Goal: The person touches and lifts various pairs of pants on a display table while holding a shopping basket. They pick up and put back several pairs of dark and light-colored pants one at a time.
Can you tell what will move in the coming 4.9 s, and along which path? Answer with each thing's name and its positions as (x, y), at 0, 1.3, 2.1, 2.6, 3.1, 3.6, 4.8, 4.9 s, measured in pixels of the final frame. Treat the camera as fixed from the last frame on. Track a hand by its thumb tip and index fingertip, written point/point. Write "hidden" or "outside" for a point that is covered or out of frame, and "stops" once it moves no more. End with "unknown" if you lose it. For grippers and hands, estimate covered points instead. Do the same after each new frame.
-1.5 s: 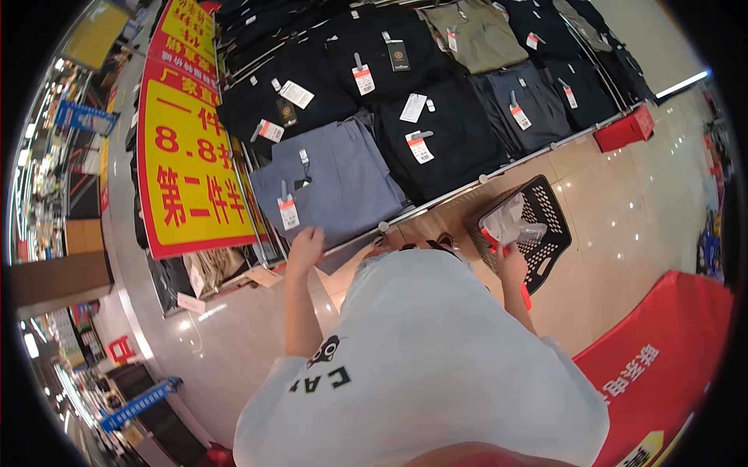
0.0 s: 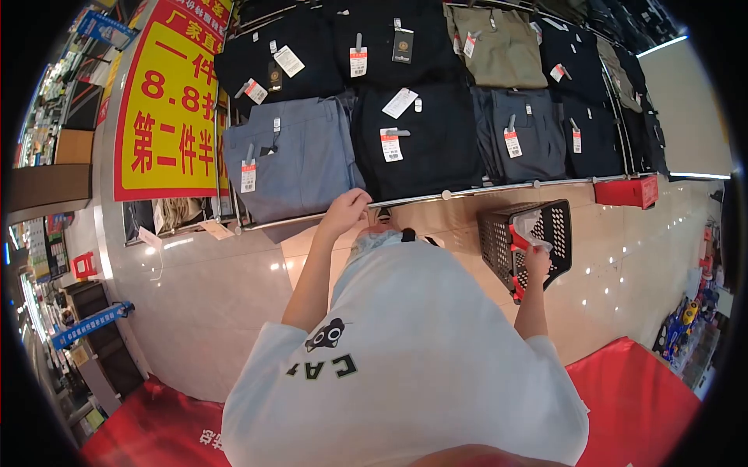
black shopping basket with red handle: (526, 243) (551, 224) (551, 224) (551, 224) (551, 224) (551, 224) (563, 238) (569, 240)
left hand: (365, 196)/(368, 202) (389, 173)/(374, 169) (378, 164)/(374, 167) (374, 146)/(373, 148) (359, 140)/(360, 145) (367, 79)/(361, 79) (404, 152)/(409, 152) (411, 172)/(415, 172)
right hand: (530, 246)/(537, 249) (472, 156)/(486, 148) (474, 161)/(479, 156) (474, 148)/(475, 148) (472, 151)/(474, 153) (479, 152)/(481, 152) (557, 233)/(558, 243) (565, 231)/(566, 240)

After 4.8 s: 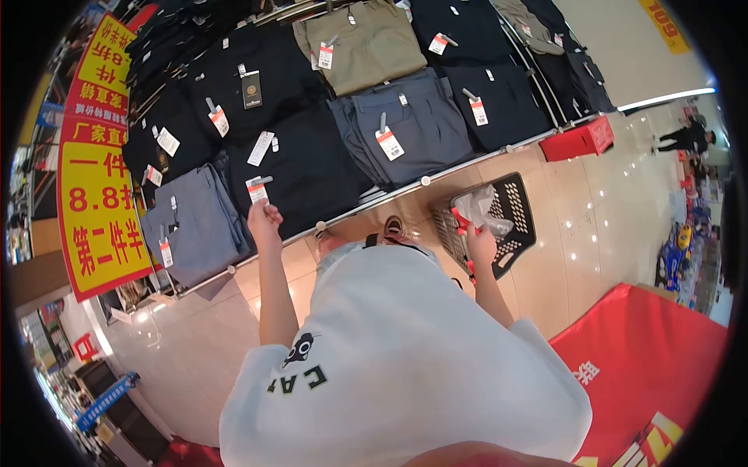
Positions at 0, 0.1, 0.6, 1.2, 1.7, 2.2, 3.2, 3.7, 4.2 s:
black shopping basket with red handle: (487, 224) (495, 223) (515, 215) (522, 206) (531, 199) stops
left hand: (261, 202)/(267, 200) (277, 216)/(282, 214) (326, 204)/(332, 204) (328, 184)/(335, 183) (359, 131)/(351, 133) (367, 110)/(363, 122) (354, 125)/(351, 130) (327, 82)/(326, 82) (325, 115)/(321, 112)
right hand: (471, 224)/(478, 232) (481, 218)/(488, 226) (514, 207)/(518, 214) (529, 198)/(533, 205) (467, 136)/(475, 126) (443, 115)/(446, 116) (450, 104)/(454, 101) (378, 70)/(374, 49) (366, 63)/(354, 53)

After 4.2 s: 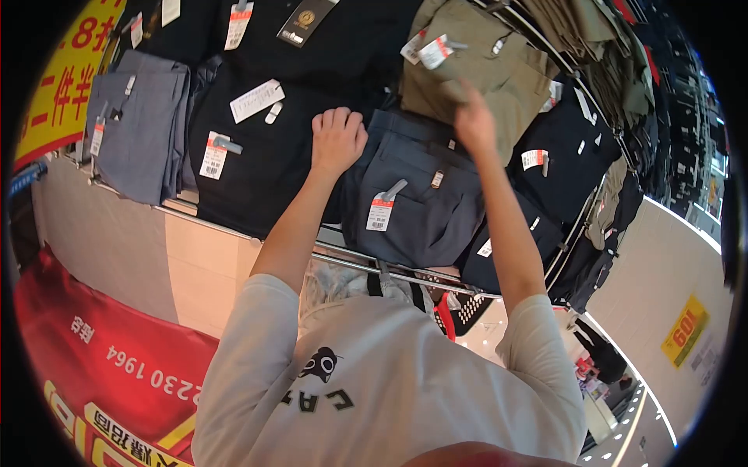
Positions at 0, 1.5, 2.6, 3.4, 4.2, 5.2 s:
black shopping basket with red handle: (460, 311) (460, 311) (449, 309) (471, 326) (491, 327) (537, 326)
khaki folded pants: (477, 76) (500, 63) (477, 78) stops
left hand: (360, 126)/(358, 119) (359, 128)/(357, 121) (370, 134)/(367, 125) (454, 306)/(452, 298) (454, 272)/(451, 268) (487, 269)/(470, 257)
right hand: (460, 110)/(462, 86) (507, 90)/(511, 87) (471, 327)/(486, 328) (480, 345)/(475, 346) (501, 345)/(499, 345) (523, 271)/(534, 262)

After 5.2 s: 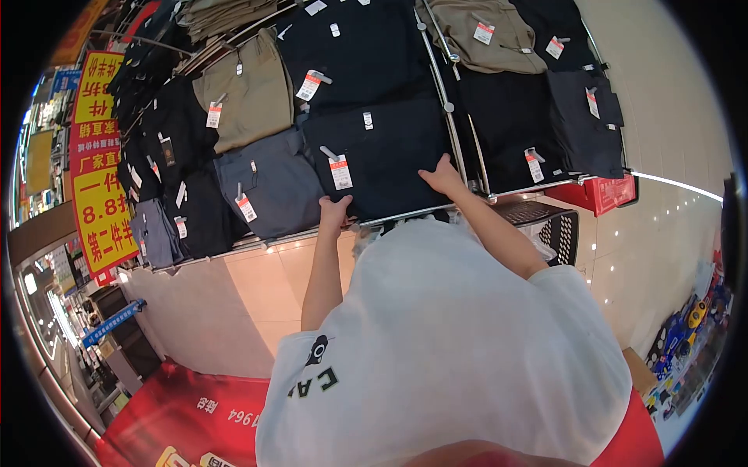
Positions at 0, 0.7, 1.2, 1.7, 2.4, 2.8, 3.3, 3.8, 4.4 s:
right hand: (422, 172)/(447, 154) (429, 171)/(446, 153) (428, 171)/(444, 153) (429, 165)/(442, 150) (430, 159)/(440, 137) (432, 166)/(439, 145) (432, 168)/(439, 148) (424, 168)/(433, 147) (425, 167)/(436, 148)

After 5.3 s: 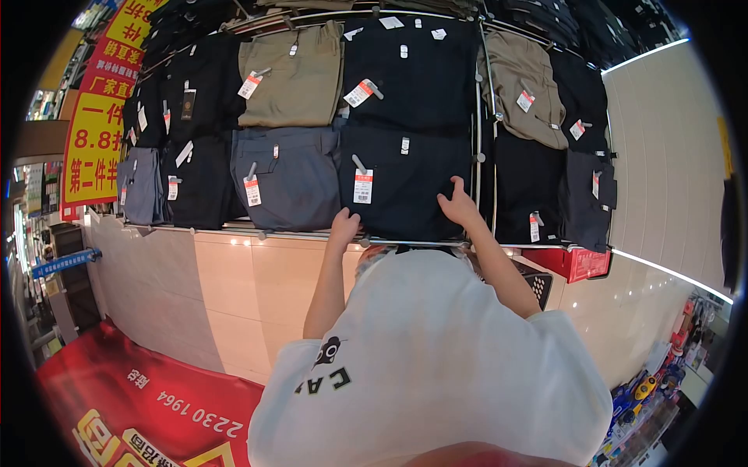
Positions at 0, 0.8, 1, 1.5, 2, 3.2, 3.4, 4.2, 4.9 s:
black shopping basket with red handle: (532, 284) (532, 284) (532, 284) (532, 284) (532, 284) (522, 326) (532, 332) (559, 325) (598, 293)
left hand: (357, 216)/(358, 216) (358, 216)/(354, 219) (358, 215)/(354, 217) (358, 214)/(353, 216) (359, 217)/(354, 218) (400, 223)/(401, 216) (410, 237)/(411, 232) (467, 244)/(467, 240) (526, 230)/(526, 206)
right hand: (441, 194)/(454, 178) (457, 149)/(467, 133) (457, 159)/(466, 144) (463, 162)/(472, 146) (456, 153)/(468, 139) (501, 318)/(504, 324) (515, 318)/(516, 324) (559, 323)/(558, 329) (547, 226)/(558, 204)

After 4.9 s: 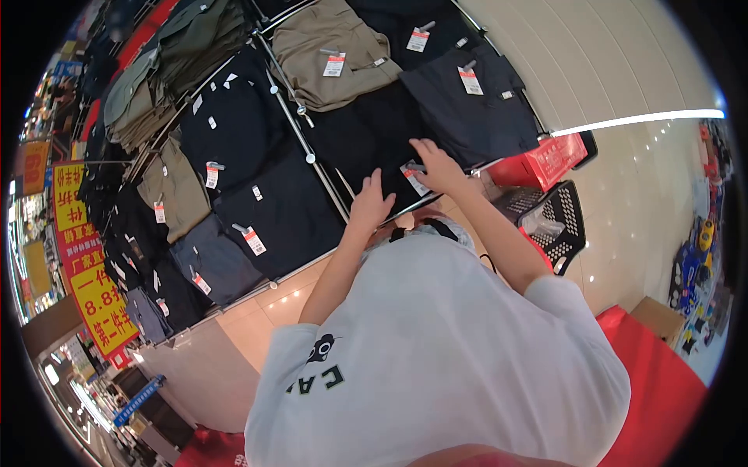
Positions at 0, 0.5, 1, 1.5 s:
left hand: (392, 194)/(378, 170) (392, 194)/(382, 187) (391, 203)/(383, 200) (401, 205)/(389, 213)
right hand: (419, 172)/(415, 142) (422, 171)/(424, 158) (408, 173)/(413, 160) (351, 157)/(333, 131)

